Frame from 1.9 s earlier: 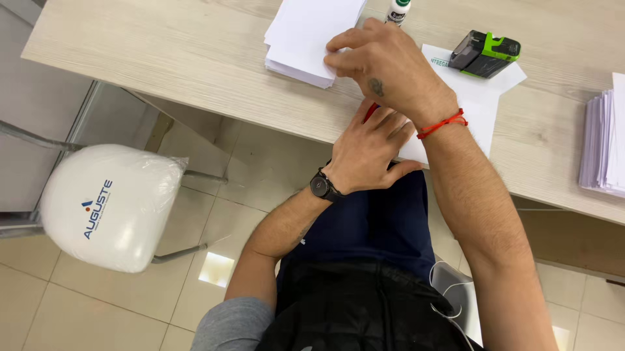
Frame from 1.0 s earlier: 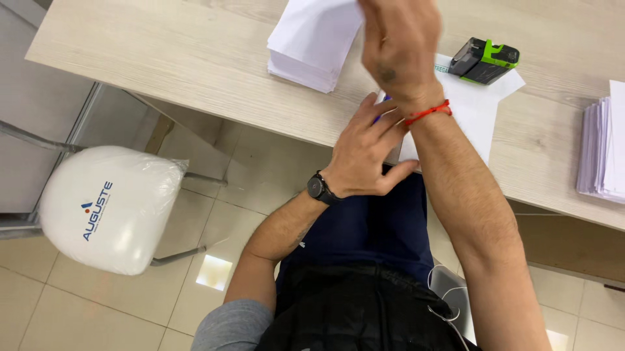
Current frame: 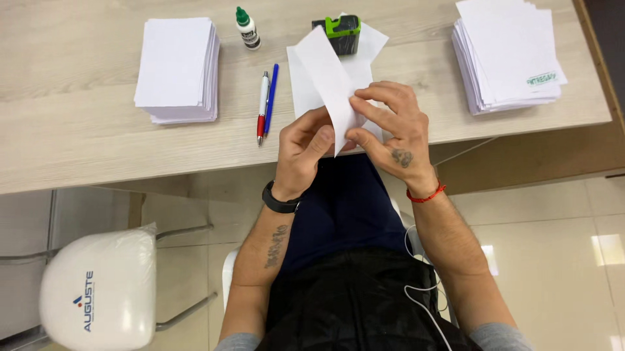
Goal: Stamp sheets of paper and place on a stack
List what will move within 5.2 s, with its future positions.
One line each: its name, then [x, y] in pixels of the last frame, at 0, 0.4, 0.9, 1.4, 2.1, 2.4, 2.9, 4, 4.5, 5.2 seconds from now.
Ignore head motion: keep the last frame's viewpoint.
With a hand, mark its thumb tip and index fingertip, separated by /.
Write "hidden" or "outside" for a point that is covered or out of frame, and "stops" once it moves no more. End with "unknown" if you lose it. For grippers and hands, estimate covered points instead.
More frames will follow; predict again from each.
green and black self-inking stamp: [339, 34] [339, 34] [339, 34] [339, 34] [339, 34] [339, 34] [339, 34] [334, 34] [357, 80] [353, 115]
small white paper sheet: [328, 83] [354, 81] [315, 83] [288, 80] [278, 75] [318, 73] [336, 98] [322, 97] stops
small white paper sheet: hidden hidden hidden hidden hidden [318, 61] [132, 41] [154, 57] stops
left hand: [329, 124]/[340, 106] [330, 135]/[343, 113] [335, 125]/[342, 104] [339, 122]/[341, 105] [348, 127]/[334, 106] [301, 107]/[304, 103] [113, 70]/[99, 48] [330, 157]/[332, 125] [337, 157]/[324, 118] [337, 152]/[322, 117]
right hand: [346, 127]/[352, 97] [342, 124]/[360, 109] [348, 123]/[352, 105] [345, 127]/[349, 102] [343, 113]/[344, 107] [365, 106]/[372, 109] [386, 112]/[414, 76] [336, 53]/[345, 29] [358, 89]/[365, 59] [358, 128]/[356, 93]

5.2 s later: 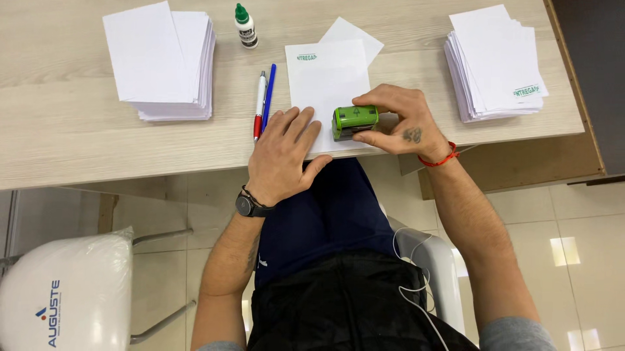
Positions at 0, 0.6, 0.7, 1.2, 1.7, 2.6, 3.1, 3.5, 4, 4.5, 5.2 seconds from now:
green and black self-inking stamp: [354, 122] [356, 123] [356, 123] [357, 125] [356, 125] [355, 127] [354, 126] [353, 126] [351, 127] [361, 53] [331, 41]
left hand: [333, 157]/[319, 123] [334, 158]/[318, 123] [333, 158]/[318, 123] [334, 159]/[319, 124] [335, 158]/[318, 123] [334, 157]/[319, 122] [351, 138]/[349, 113] [352, 140]/[349, 112] [347, 160]/[324, 131] [350, 156]/[324, 134] [330, 157]/[305, 147]
right hand: [355, 135]/[355, 100] [354, 140]/[355, 105] [352, 140]/[351, 105] [352, 142]/[351, 107] [352, 142]/[352, 107] [352, 141]/[353, 117] [351, 144]/[351, 121] [351, 143]/[352, 121] [348, 142]/[352, 120] [371, 58]/[374, 31] [347, 62]/[361, 14]

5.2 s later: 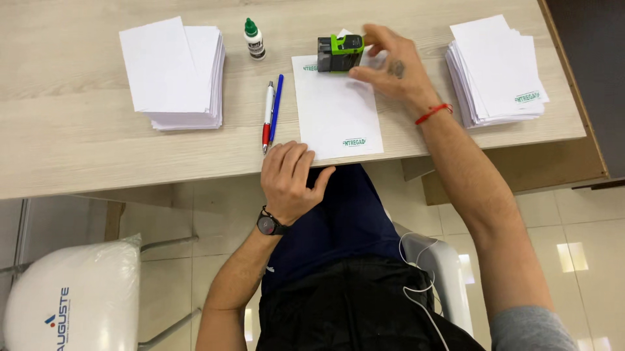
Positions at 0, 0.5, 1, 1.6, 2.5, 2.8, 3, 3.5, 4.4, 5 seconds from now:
small white paper sheet: [344, 115] [347, 131] [592, 26] [502, 69] stops
small white paper sheet: [161, 64] [161, 64] [161, 64] [161, 64] [161, 64] [160, 70] [185, 87] [177, 72] [342, 111] [342, 115]
left hand: [335, 164]/[311, 154] [332, 167]/[307, 151] [333, 170]/[305, 155] [327, 161]/[309, 148] [329, 151]/[309, 161] [330, 152]/[318, 156] [329, 152]/[320, 158] [327, 152]/[317, 158] [338, 161]/[312, 164] [338, 158]/[328, 145]
right hand: [351, 72]/[363, 26] [347, 173]/[340, 167] [599, 47]/[593, 47] [414, 186]/[418, 186] [215, 147]/[238, 147] [197, 109]/[202, 90] [210, 123]/[222, 111] [198, 87]/[211, 93] [364, 144]/[367, 145] [347, 71]/[364, 27]

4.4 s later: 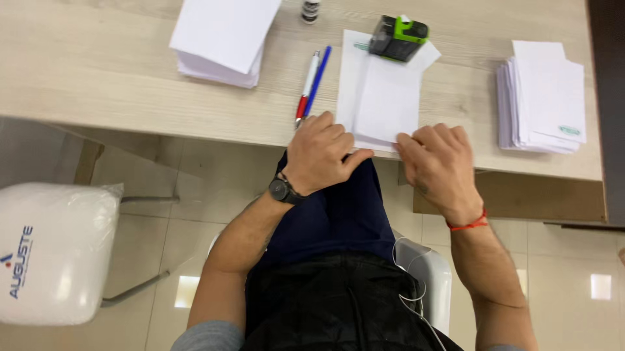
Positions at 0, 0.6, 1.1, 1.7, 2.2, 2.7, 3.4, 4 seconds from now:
green and black self-inking stamp: [397, 38] [397, 38] [422, 42] [425, 102] [417, 128] stops
left hand: [372, 152]/[342, 149] [371, 150]/[364, 133] [363, 144]/[367, 130] [360, 145]/[366, 124] stops
right hand: [400, 140]/[402, 142] [396, 60]/[426, 16] [427, 49]/[432, 48] [427, 113]/[443, 80] [410, 140]/[416, 107] [406, 142]/[412, 111] stops

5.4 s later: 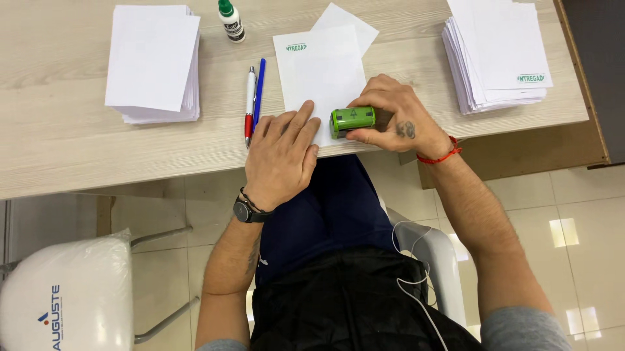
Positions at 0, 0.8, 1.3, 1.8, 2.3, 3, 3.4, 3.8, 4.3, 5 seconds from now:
green and black self-inking stamp: [353, 121] [354, 119] [350, 121] [350, 120] [354, 113] [324, 24] [318, 25] stops
small white paper sheet: [330, 98] [330, 98] [330, 98] [330, 98] [330, 98] [330, 98] [330, 98] [335, 117] [604, 24] [501, 51]
left hand: [317, 146]/[317, 120] [319, 143]/[319, 119] [315, 146]/[316, 119] [333, 160]/[314, 120] [325, 156]/[316, 119] [322, 161]/[314, 122] [323, 165]/[308, 112] [316, 160]/[302, 109] [314, 159]/[301, 111] [314, 161]/[309, 113]
right hand: [347, 136]/[352, 110] [347, 133]/[351, 109] [344, 135]/[347, 110] [344, 136]/[346, 109] [347, 122]/[348, 103] [333, 37]/[332, 16] [342, 96]/[346, 101] [333, 163]/[330, 159] [622, 31]/[612, 33] [410, 158]/[404, 161]

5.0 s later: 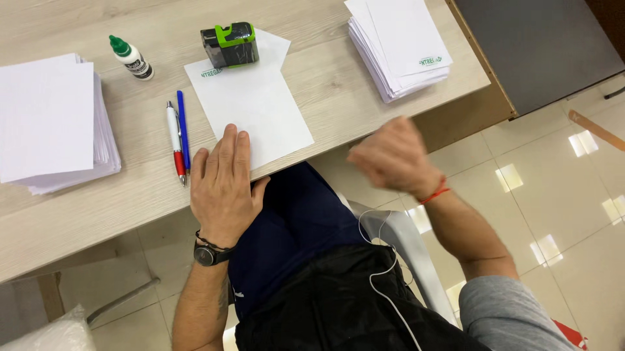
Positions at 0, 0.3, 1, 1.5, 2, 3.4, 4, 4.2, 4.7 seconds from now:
green and black self-inking stamp: [229, 46] [229, 46] [229, 46] [229, 46] [229, 46] [233, 44] [288, 112] [290, 122] [293, 128]
small white paper sheet: [45, 121] [45, 121] [45, 121] [38, 128] [206, 58] [253, 121] stops
left hand: [265, 177]/[244, 133] [267, 176]/[247, 135] [273, 171]/[257, 152] [261, 163]/[264, 148] [267, 171]/[249, 136] stops
right hand: [352, 154]/[347, 157] [276, 191]/[295, 186] [110, 170]/[102, 140] [70, 130]/[71, 138] [260, 43]/[267, 63] [246, 61]/[243, 34] [297, 126]/[291, 89] [298, 135]/[290, 97] [295, 142]/[290, 108]

